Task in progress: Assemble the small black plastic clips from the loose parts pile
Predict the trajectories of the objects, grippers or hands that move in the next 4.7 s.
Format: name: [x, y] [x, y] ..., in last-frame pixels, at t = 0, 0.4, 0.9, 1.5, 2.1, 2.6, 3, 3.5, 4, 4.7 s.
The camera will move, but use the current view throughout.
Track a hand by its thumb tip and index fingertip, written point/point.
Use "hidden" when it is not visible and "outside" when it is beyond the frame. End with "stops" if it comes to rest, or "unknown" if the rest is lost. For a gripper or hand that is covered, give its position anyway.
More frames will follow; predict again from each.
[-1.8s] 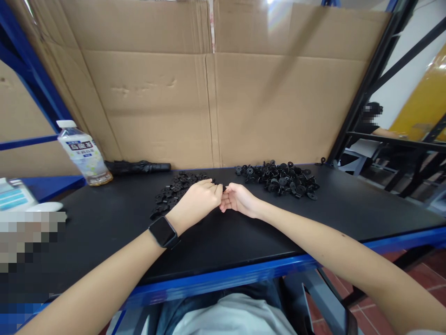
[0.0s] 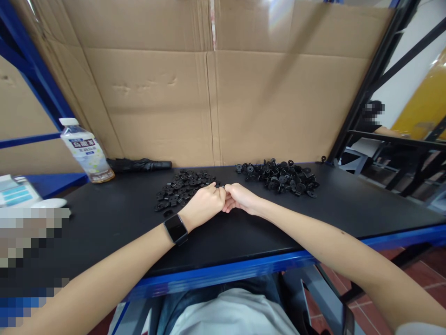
small black plastic clip: hidden hidden hidden hidden hidden [218, 189] [211, 176] [224, 182] [226, 184] [220, 179]
left hand: [218, 194]/[220, 198] [217, 193]/[218, 196] [218, 194]/[218, 197] [218, 187]/[215, 187] [216, 192]/[216, 187] [213, 191]/[214, 192] [208, 177]/[213, 174] [219, 185]/[225, 180] [220, 190]/[220, 195] [214, 179]/[217, 176]
right hand: [225, 192]/[220, 199] [225, 190]/[220, 195] [225, 191]/[221, 196] [221, 189]/[214, 198] [236, 171]/[226, 173] [229, 178]/[220, 179] [218, 186]/[211, 192] [226, 184]/[219, 190] [225, 188]/[224, 194] [225, 179]/[218, 185]

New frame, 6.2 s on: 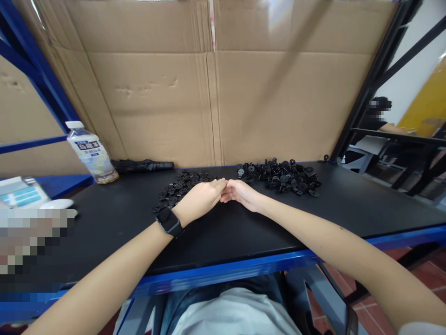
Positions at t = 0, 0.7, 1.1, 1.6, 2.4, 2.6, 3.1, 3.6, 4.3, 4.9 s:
small black plastic clip: hidden hidden hidden hidden [197, 181] [198, 173] [220, 183] [224, 185] hidden hidden
left hand: [220, 191]/[227, 185] [220, 189]/[224, 186] [214, 180]/[219, 175] [197, 182]/[198, 177] [197, 183]/[196, 181] [200, 177]/[200, 176] [224, 183]/[228, 184] [222, 187]/[226, 189] [218, 192]/[221, 193] [218, 191]/[220, 194]
right hand: [225, 186]/[219, 193] [224, 188]/[221, 191] [223, 182]/[215, 190] [239, 171]/[230, 171] [230, 179]/[223, 178] [226, 181]/[220, 182] [224, 177]/[220, 187] [226, 183]/[219, 190] [224, 187]/[219, 194] [225, 190]/[221, 194]

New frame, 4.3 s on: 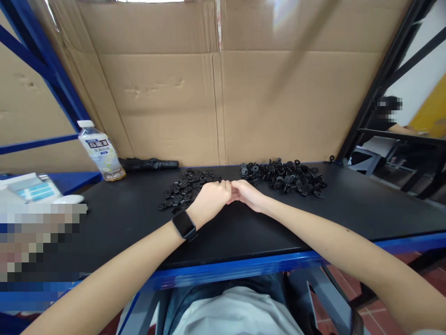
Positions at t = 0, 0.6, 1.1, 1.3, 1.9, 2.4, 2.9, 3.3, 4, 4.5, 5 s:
small black plastic clip: hidden hidden hidden hidden [208, 174] [227, 183] [230, 183] hidden hidden [224, 179] hidden
left hand: [223, 191]/[225, 192] [223, 190]/[224, 193] [222, 181]/[225, 176] [207, 179]/[205, 176] [211, 178]/[210, 174] [223, 187]/[226, 184] [223, 188]/[226, 190] [225, 189]/[229, 186] [228, 186]/[233, 182] [220, 178]/[224, 173] [192, 176]/[197, 172]
right hand: [228, 186]/[224, 193] [229, 189]/[225, 193] [230, 182]/[225, 185] [249, 171]/[246, 170] [232, 180]/[226, 180] [230, 185]/[223, 192] [229, 187]/[225, 192] [229, 186]/[230, 190] [232, 186]/[231, 188] [227, 182]/[222, 184] [243, 172]/[235, 170]

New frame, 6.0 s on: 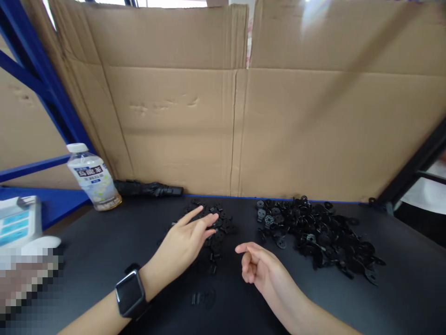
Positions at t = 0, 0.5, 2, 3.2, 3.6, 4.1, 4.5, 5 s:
small black plastic clip: hidden [236, 260] hidden [248, 257] hidden hidden hidden hidden
left hand: [212, 231]/[215, 222] [227, 269]/[242, 253] [246, 262]/[246, 264] [240, 255]/[248, 245] [214, 228]/[211, 223] [203, 235]/[208, 231] [207, 236]/[207, 234] [210, 239]/[207, 235]
right hand: [250, 249]/[238, 251] [232, 263]/[223, 294] [248, 255]/[245, 271] [253, 262]/[244, 275] [275, 228]/[262, 227] [264, 233]/[254, 232] [258, 240]/[252, 237] [258, 241]/[252, 238]

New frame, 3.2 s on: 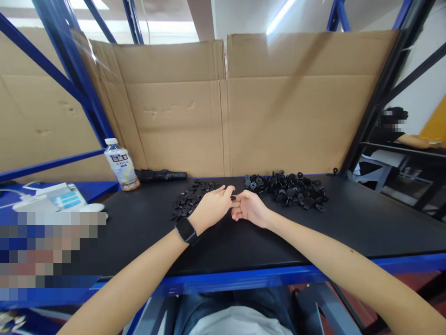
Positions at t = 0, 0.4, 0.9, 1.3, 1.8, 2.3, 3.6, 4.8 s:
small black plastic clip: hidden hidden hidden hidden hidden [222, 193] [237, 197] hidden
left hand: [229, 197]/[234, 191] [210, 184]/[209, 184] [204, 196]/[208, 195] [207, 197]/[207, 197] [210, 198]/[207, 196] [223, 192]/[224, 191] [233, 202]/[235, 199] [216, 212]/[218, 207]
right hand: [237, 198]/[230, 204] [253, 184]/[244, 183] [246, 188]/[239, 187] [242, 191]/[237, 190] [241, 192]/[237, 190] [231, 196]/[224, 204] [236, 201]/[234, 208] [258, 180]/[249, 179]

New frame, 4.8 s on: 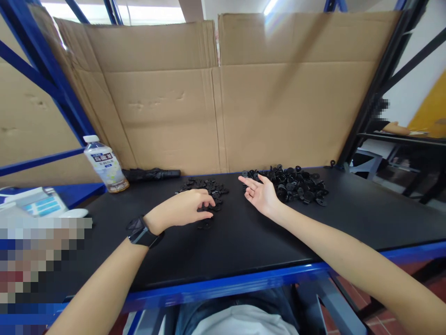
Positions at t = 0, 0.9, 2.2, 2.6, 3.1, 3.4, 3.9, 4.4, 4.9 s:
small black plastic clip: hidden [215, 195] [233, 195] [234, 197] [235, 200] [235, 200] [233, 201] [231, 202] [235, 188]
left hand: [213, 214]/[215, 208] [211, 201]/[209, 202] [228, 202]/[233, 193] [229, 205]/[233, 200] [229, 210]/[232, 205] [227, 209]/[232, 205] [227, 209]/[233, 201] [223, 203]/[227, 198] [218, 195]/[221, 190]
right hand: [257, 177]/[247, 176] [241, 188]/[234, 187] [232, 200]/[229, 212] [234, 200]/[231, 213] [233, 206]/[232, 217] [233, 205]/[231, 218] [233, 206]/[234, 214] [232, 210]/[227, 213] [239, 187]/[231, 188]

